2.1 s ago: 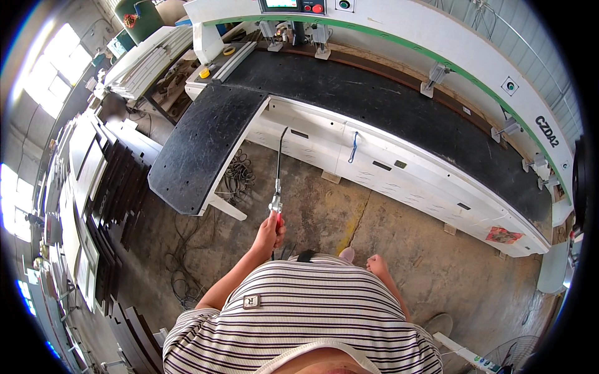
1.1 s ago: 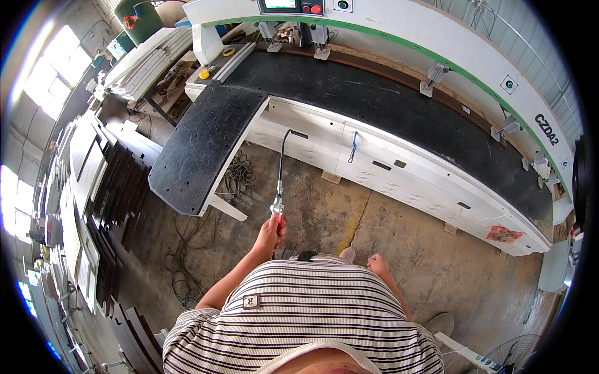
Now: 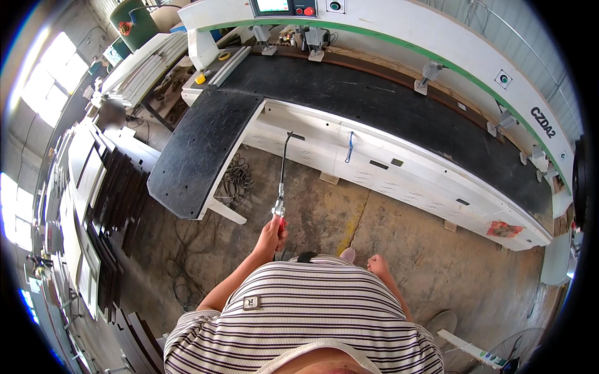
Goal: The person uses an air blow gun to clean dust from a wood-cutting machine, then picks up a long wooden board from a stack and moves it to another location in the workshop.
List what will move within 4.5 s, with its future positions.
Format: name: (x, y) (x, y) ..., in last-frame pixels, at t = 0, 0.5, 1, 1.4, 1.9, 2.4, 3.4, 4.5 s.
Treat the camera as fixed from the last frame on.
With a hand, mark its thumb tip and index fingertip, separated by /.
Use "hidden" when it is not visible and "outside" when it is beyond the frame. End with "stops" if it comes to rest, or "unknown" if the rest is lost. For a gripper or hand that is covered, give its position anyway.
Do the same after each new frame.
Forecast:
air blow gun with red handle and long black nozzle: (282, 190) (284, 190) (287, 190) (289, 191) (290, 190) (273, 185) (282, 185) (300, 193)

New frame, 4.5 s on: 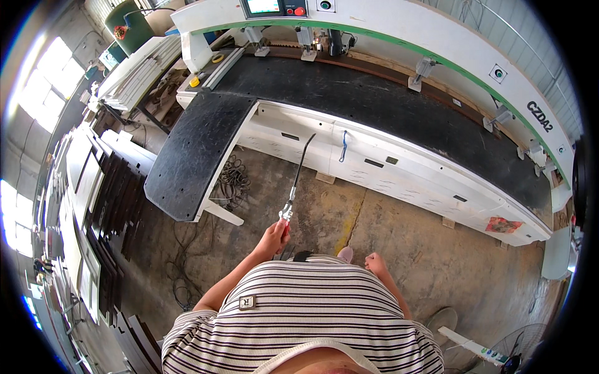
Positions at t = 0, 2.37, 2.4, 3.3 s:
air blow gun with red handle and long black nozzle: (293, 194) (277, 185) (284, 187) (343, 198)
left hand: (282, 219)/(288, 231) (269, 209)/(274, 223) (271, 210)/(277, 224) (320, 217)/(318, 231)

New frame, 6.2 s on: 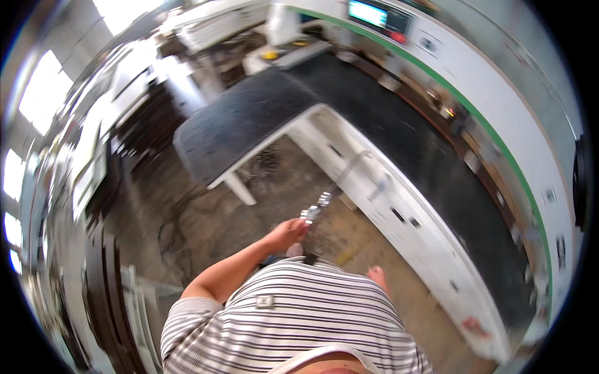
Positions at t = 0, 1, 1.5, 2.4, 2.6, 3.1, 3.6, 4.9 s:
air blow gun with red handle and long black nozzle: (325, 198) (367, 241) (381, 260) (359, 220) (357, 218) (344, 199) (339, 191) (363, 229)
left hand: (310, 221)/(309, 231) (338, 243)/(327, 251) (351, 255)/(339, 259) (333, 228)/(323, 238) (332, 226)/(324, 237) (321, 211)/(316, 225) (317, 207)/(314, 221) (336, 235)/(326, 245)
right hand: (370, 270)/(371, 272) (358, 291)/(358, 293) (357, 298)/(354, 303) (357, 293)/(355, 296) stops

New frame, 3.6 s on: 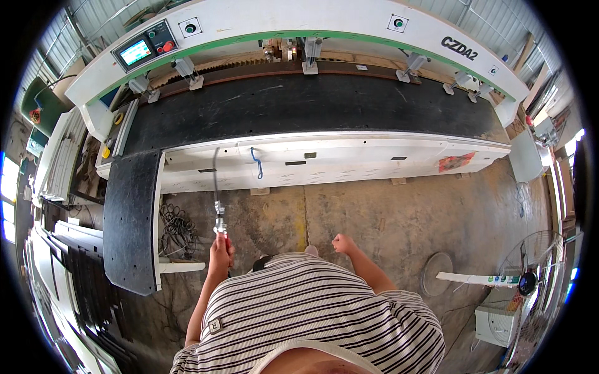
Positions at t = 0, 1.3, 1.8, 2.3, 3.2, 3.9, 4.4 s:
air blow gun with red handle and long black nozzle: (218, 207) (263, 209) (268, 209) (269, 210) (278, 207) (283, 203) (307, 201)
left hand: (218, 233)/(229, 243) (250, 235)/(255, 248) (254, 234)/(260, 246) (256, 234)/(262, 246) (262, 233)/(265, 245) (267, 228)/(267, 240) (283, 223)/(279, 235)

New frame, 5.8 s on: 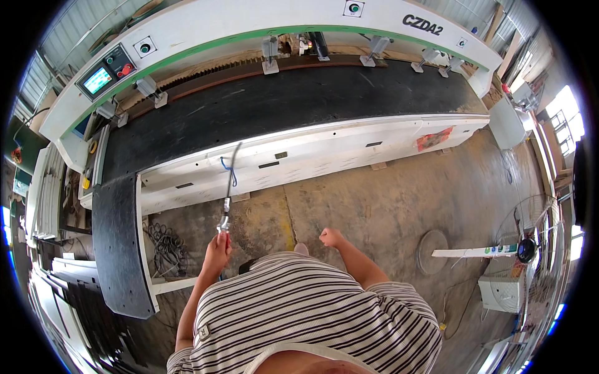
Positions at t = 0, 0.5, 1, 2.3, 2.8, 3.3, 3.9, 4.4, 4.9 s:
air blow gun with red handle and long black nozzle: (227, 205) (175, 229) (182, 232) (254, 212) (256, 213) (261, 212) (263, 213) (266, 213) (268, 212)
left hand: (220, 232)/(228, 243) (183, 250)/(196, 258) (190, 254)/(204, 262) (242, 240)/(246, 252) (244, 241)/(248, 252) (247, 241)/(252, 250) (250, 240)/(255, 250) stops

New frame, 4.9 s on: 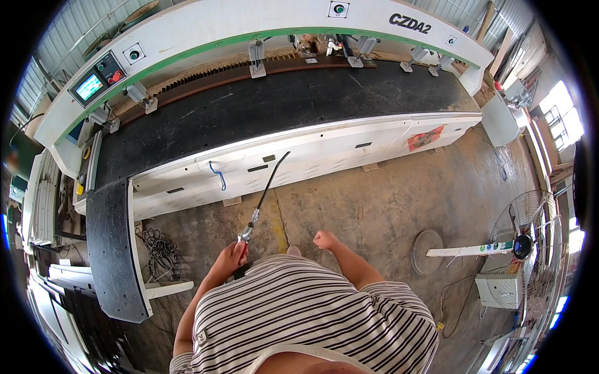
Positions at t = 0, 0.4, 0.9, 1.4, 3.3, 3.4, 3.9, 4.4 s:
air blow gun with red handle and long black nozzle: (256, 215) (257, 213) (255, 206) (253, 200) (251, 176) (253, 179) (230, 182) (163, 182)
left hand: (242, 243)/(247, 253) (243, 242)/(248, 252) (242, 234)/(255, 243) (236, 227)/(251, 234) (232, 195)/(231, 208) (231, 195)/(230, 208) (206, 201)/(208, 212) (156, 204)/(167, 213)
right hand: (314, 242)/(317, 243) (314, 240)/(317, 242) (316, 238)/(319, 241) (319, 238)/(322, 240) (311, 239)/(313, 243) (310, 239)/(313, 243) (275, 223)/(278, 224) (249, 217)/(253, 218)

